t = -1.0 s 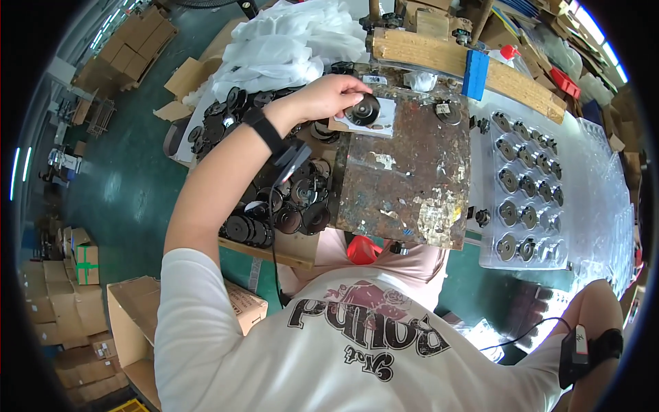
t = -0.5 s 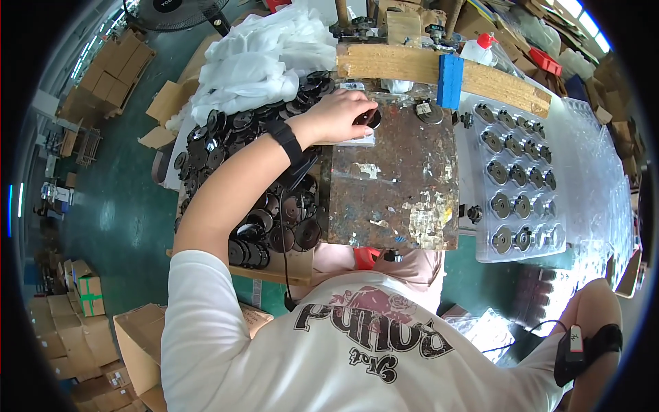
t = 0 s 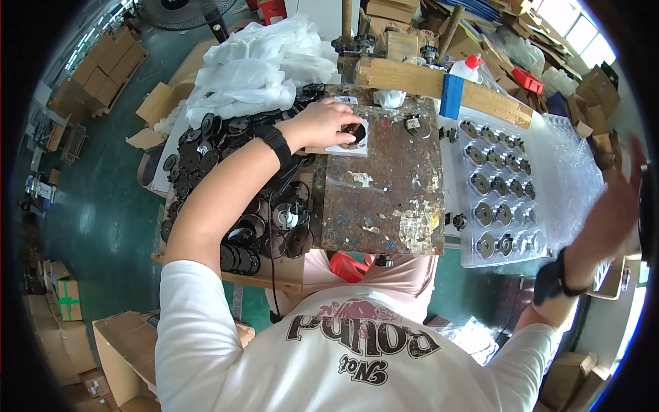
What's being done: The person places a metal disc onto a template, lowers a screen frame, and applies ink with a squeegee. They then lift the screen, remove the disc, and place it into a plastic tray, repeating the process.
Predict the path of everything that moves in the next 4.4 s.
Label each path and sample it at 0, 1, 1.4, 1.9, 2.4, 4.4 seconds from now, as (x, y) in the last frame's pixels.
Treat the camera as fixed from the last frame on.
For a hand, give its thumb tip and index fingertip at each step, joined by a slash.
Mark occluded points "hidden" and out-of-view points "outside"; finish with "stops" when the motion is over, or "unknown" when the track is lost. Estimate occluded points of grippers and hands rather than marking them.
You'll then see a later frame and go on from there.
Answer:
black metal disc: (352, 133) (350, 132) (345, 131) (338, 129) (338, 129) (405, 128)
wooden screen printing frame: (444, 92) (432, 110) (407, 143) (400, 146) (395, 151) (438, 84)
wooden-handled squeegee: (402, 46) (402, 46) (402, 46) (407, 81) (365, 87) (395, 43)
left hand: (347, 138)/(358, 119) (345, 141)/(347, 124) (351, 171)/(346, 131) (352, 182)/(349, 145) (350, 193)/(343, 153) (245, 217)/(248, 192)
right hand: (619, 142)/(612, 111) (502, 107)/(494, 112) (429, 87)/(426, 69) (411, 94)/(422, 85) (392, 108)/(391, 96) (397, 137)/(398, 125)

